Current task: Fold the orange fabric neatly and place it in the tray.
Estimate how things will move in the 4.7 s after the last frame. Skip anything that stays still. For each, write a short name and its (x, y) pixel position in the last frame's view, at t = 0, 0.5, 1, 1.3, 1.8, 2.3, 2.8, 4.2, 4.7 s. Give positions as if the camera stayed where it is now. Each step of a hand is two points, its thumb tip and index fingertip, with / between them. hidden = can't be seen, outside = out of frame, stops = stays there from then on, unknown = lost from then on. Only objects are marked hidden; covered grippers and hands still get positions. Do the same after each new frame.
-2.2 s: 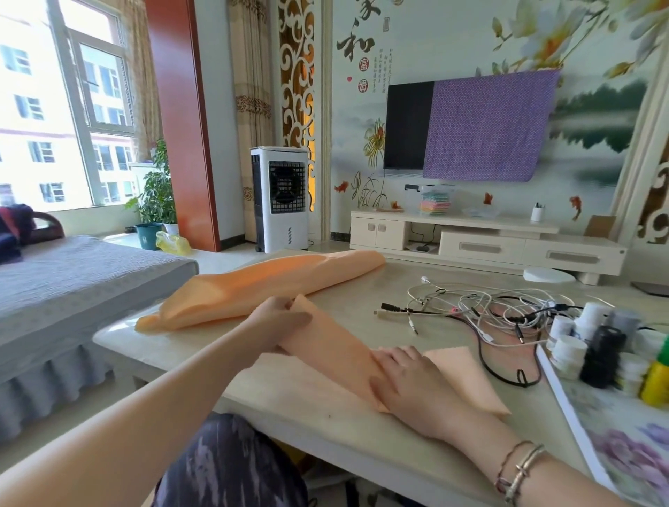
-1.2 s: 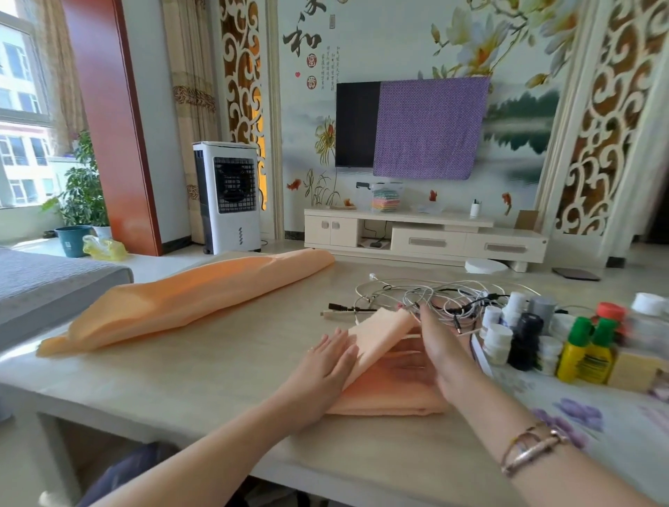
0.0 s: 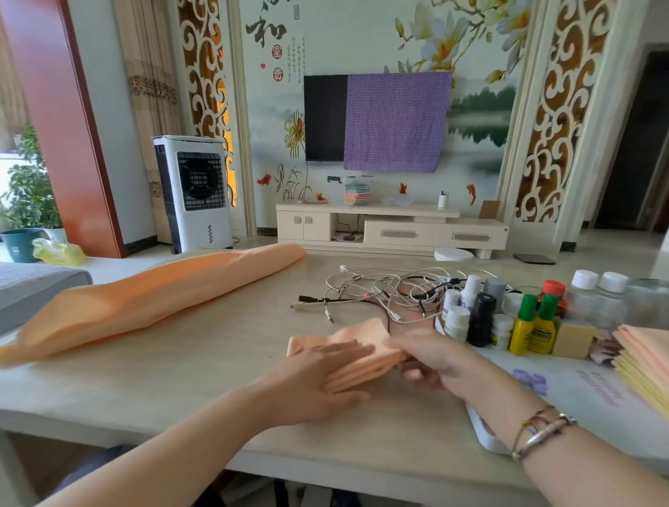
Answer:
orange cloth: (353, 353) (539, 299) outside outside outside (621, 330) hidden hidden hidden
orange cloth: (146, 296) (146, 296) (146, 296) (146, 296) (146, 296) (146, 296) (146, 296) (278, 310) (285, 309)
left hand: (367, 393)/(378, 343) (500, 274)/(515, 260) (662, 345)/(658, 334) (655, 353)/(652, 345) (579, 326)/(572, 317) (337, 294)/(345, 297) (142, 315)/(149, 294) (231, 329)/(244, 308) (261, 320)/(277, 317)
right hand: (383, 345)/(391, 351) (557, 281)/(556, 276) outside outside/(658, 306) (647, 314)/(637, 285) (370, 280)/(367, 255) (232, 314)/(234, 296) (336, 294)/(341, 295) (325, 318)/(332, 298)

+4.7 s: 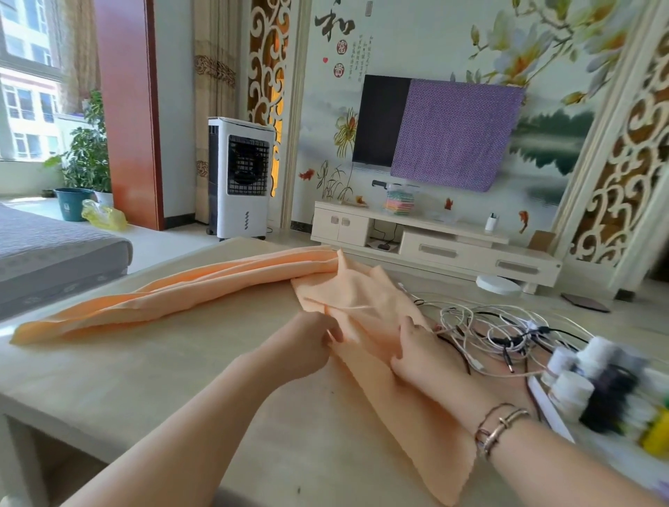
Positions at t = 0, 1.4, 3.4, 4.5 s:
orange cloth: (378, 350) (446, 323) (345, 418) (333, 375)
left hand: (322, 343)/(340, 342) (455, 217)/(421, 217) (226, 362)/(205, 375) (320, 312)/(318, 290)
right hand: (392, 352)/(402, 328) (552, 250)/(532, 263) (486, 409)/(479, 415) (432, 310)/(437, 317)

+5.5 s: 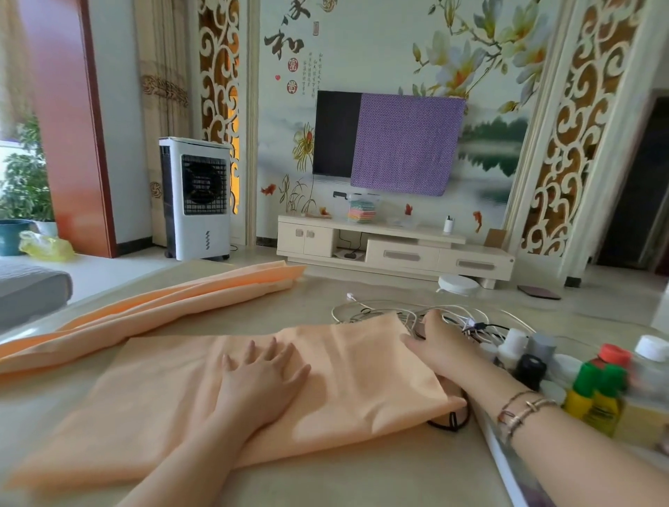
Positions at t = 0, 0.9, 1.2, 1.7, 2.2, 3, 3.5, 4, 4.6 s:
orange cloth: (272, 392) (265, 395) (264, 398) (265, 396) (259, 396) (250, 390) (265, 426) (265, 406) (261, 403)
left hand: (305, 364)/(291, 339) (343, 381)/(325, 378) (344, 382)/(325, 376) (345, 381)/(323, 375) (309, 394)/(310, 393) (235, 423)/(282, 400) (193, 390)/(171, 404) (185, 371)/(180, 368) (335, 413)/(333, 373)
right hand: (403, 332)/(428, 316) (457, 362)/(455, 372) (469, 343)/(459, 351) (483, 382)/(467, 360) (400, 451)/(366, 416) (389, 416)/(380, 415) (370, 394)/(382, 400) (359, 366)/(365, 360) (353, 371)/(364, 356)

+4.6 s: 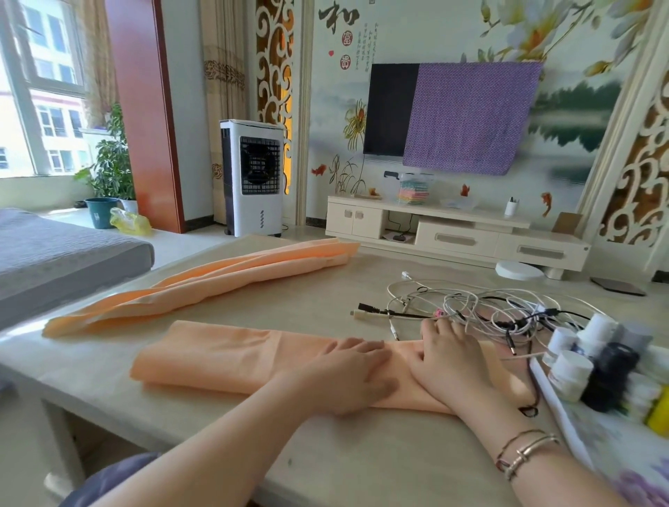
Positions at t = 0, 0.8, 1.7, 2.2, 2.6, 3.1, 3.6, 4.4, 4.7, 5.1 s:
orange cloth: (324, 364) (325, 363) (292, 366) (280, 366) (270, 368) (269, 366) (261, 365) (340, 360) (342, 361) (352, 366)
left hand: (397, 379)/(393, 343) (412, 396)/(398, 346) (332, 323)/(320, 339) (304, 348)/(300, 337) (289, 353)/(290, 347) (234, 327)/(228, 318) (200, 339)/(174, 338) (339, 304)/(342, 324) (338, 330)/(339, 318) (365, 379)/(367, 338)
right hand: (413, 344)/(423, 331) (441, 323)/(444, 322) (373, 332)/(367, 340) (334, 343)/(325, 329) (312, 357)/(311, 332) (295, 367)/(304, 334) (292, 372)/(302, 334) (397, 291)/(365, 332) (370, 348)/(363, 349) (388, 332)/(384, 349)

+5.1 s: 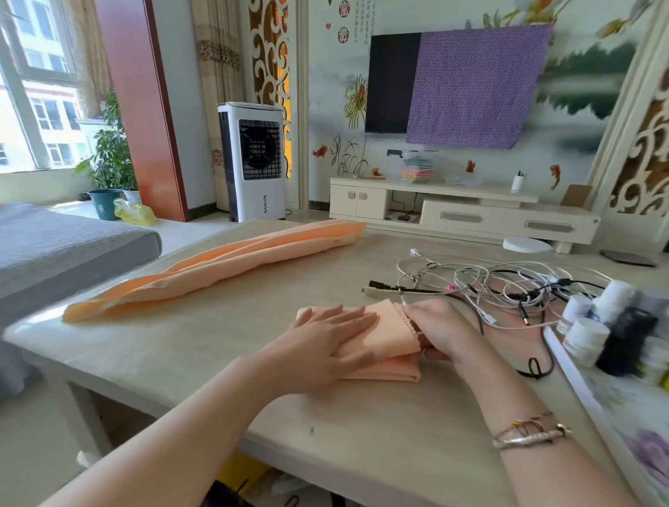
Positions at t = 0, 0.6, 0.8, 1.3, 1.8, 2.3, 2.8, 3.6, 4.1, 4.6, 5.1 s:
orange cloth: (366, 340) (358, 340) (358, 340) (476, 266) outside outside outside hidden hidden hidden hidden
orange cloth: (219, 264) (219, 264) (219, 264) (219, 264) (219, 264) (219, 264) (219, 264) (219, 264) (230, 263) (274, 292) (265, 291)
left hand: (380, 351)/(380, 313) (381, 364)/(403, 340) (385, 384)/(398, 338) (456, 228)/(469, 207) outside outside outside (258, 271)/(259, 258) (226, 271)/(242, 259) (281, 294)/(290, 270) (247, 298)/(249, 278)
right hand: (401, 306)/(397, 323) (403, 299)/(411, 325) (396, 319)/(404, 316) (525, 233)/(527, 251) outside outside outside (333, 286)/(329, 271) (312, 281)/(302, 282) (297, 294)/(300, 304) (314, 283)/(310, 289)

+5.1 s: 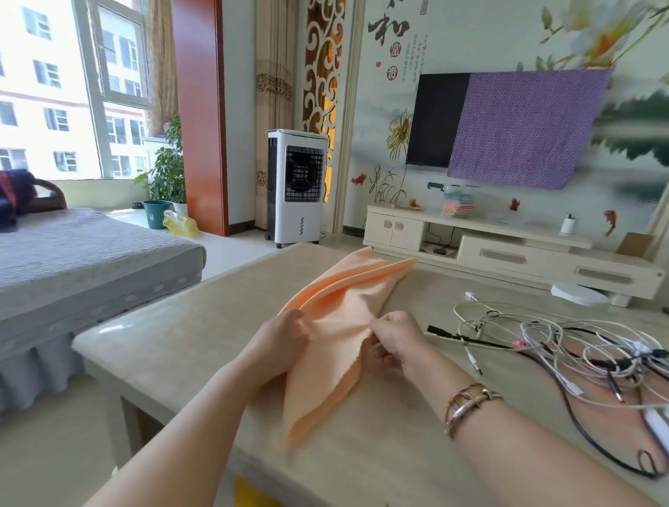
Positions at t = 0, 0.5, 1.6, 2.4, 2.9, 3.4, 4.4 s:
orange cloth: (329, 329) (368, 323) (432, 293) (421, 350) (411, 290) (433, 217) (415, 441)
left hand: (304, 332)/(306, 310) (398, 295)/(380, 280) (559, 144)/(531, 180) (361, 259)/(330, 274) (371, 204)/(374, 215) (303, 204)/(319, 192) (275, 373)/(275, 377)
right hand: (375, 324)/(372, 331) (392, 259)/(394, 264) (548, 233)/(573, 222) (598, 310)/(603, 326) (502, 209)/(478, 213) (538, 208)/(519, 195) (554, 413)/(545, 426)

